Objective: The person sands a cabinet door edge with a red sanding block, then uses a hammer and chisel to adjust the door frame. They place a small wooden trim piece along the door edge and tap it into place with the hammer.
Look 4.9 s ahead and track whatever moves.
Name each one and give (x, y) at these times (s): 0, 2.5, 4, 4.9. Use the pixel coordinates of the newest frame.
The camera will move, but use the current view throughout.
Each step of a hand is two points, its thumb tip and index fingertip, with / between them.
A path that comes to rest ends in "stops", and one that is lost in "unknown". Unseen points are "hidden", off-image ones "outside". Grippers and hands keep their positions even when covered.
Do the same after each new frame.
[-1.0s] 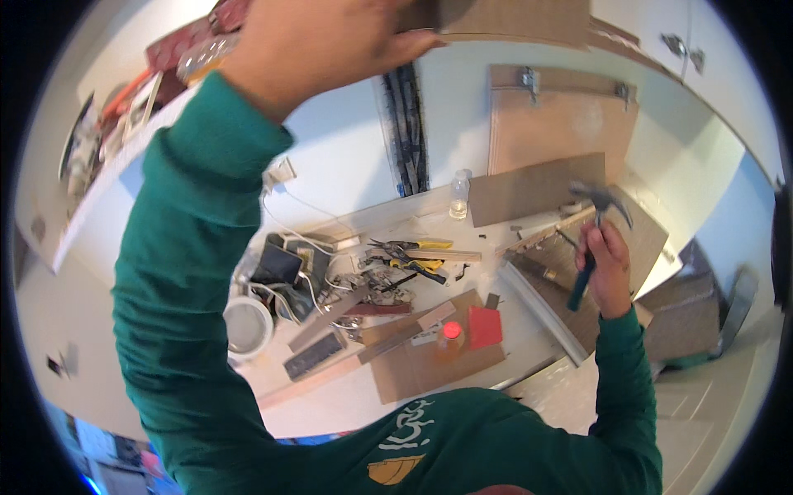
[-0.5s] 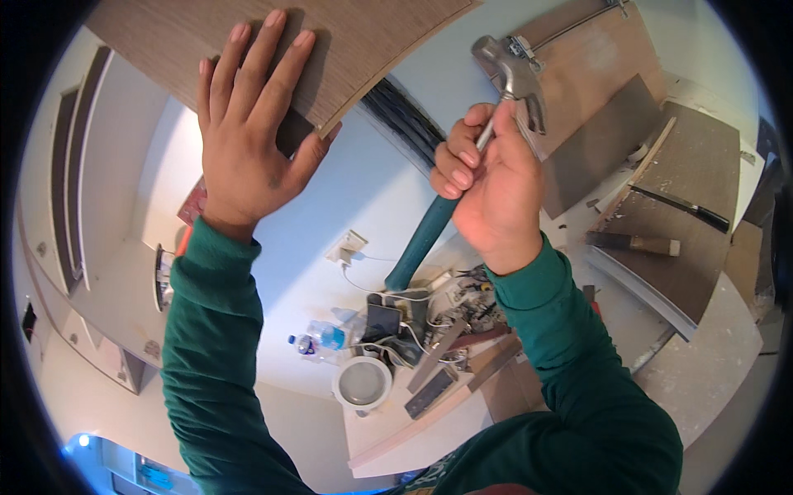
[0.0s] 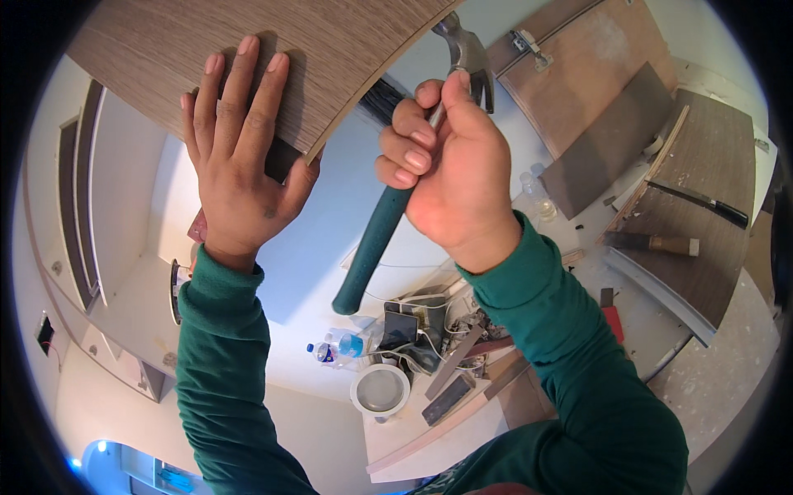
claw hammer with teal handle: (419, 155) (452, 139) (497, 145) (528, 100)
left hand: (297, 142)/(287, 58) (265, 121)/(265, 70) (306, 158)/(282, 75) (300, 154)/(295, 77)
right hand: (465, 71)/(435, 96) (450, 161)/(433, 138) (484, 164)/(456, 127) (484, 86)/(470, 90)

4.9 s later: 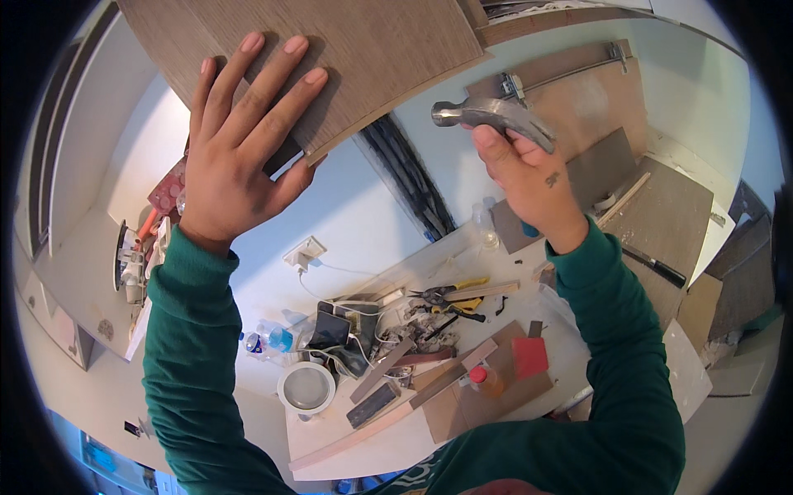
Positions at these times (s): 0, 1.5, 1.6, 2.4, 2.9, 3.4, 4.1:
claw hammer with teal handle: (511, 151) (495, 139) (474, 145) (422, 181) (389, 197) (483, 241) (599, 368)
left hand: (294, 147)/(318, 74) (294, 152)/(319, 81) (291, 153)/(317, 81) (277, 163)/(325, 68) (279, 156)/(324, 67) (302, 156)/(321, 58) (334, 236)/(314, 179)
right hand: (478, 130)/(463, 128) (441, 105)/(449, 93) (416, 121)/(428, 105) (361, 157)/(376, 142) (328, 176)/(342, 164) (435, 212)/(433, 216) (605, 318)/(585, 328)

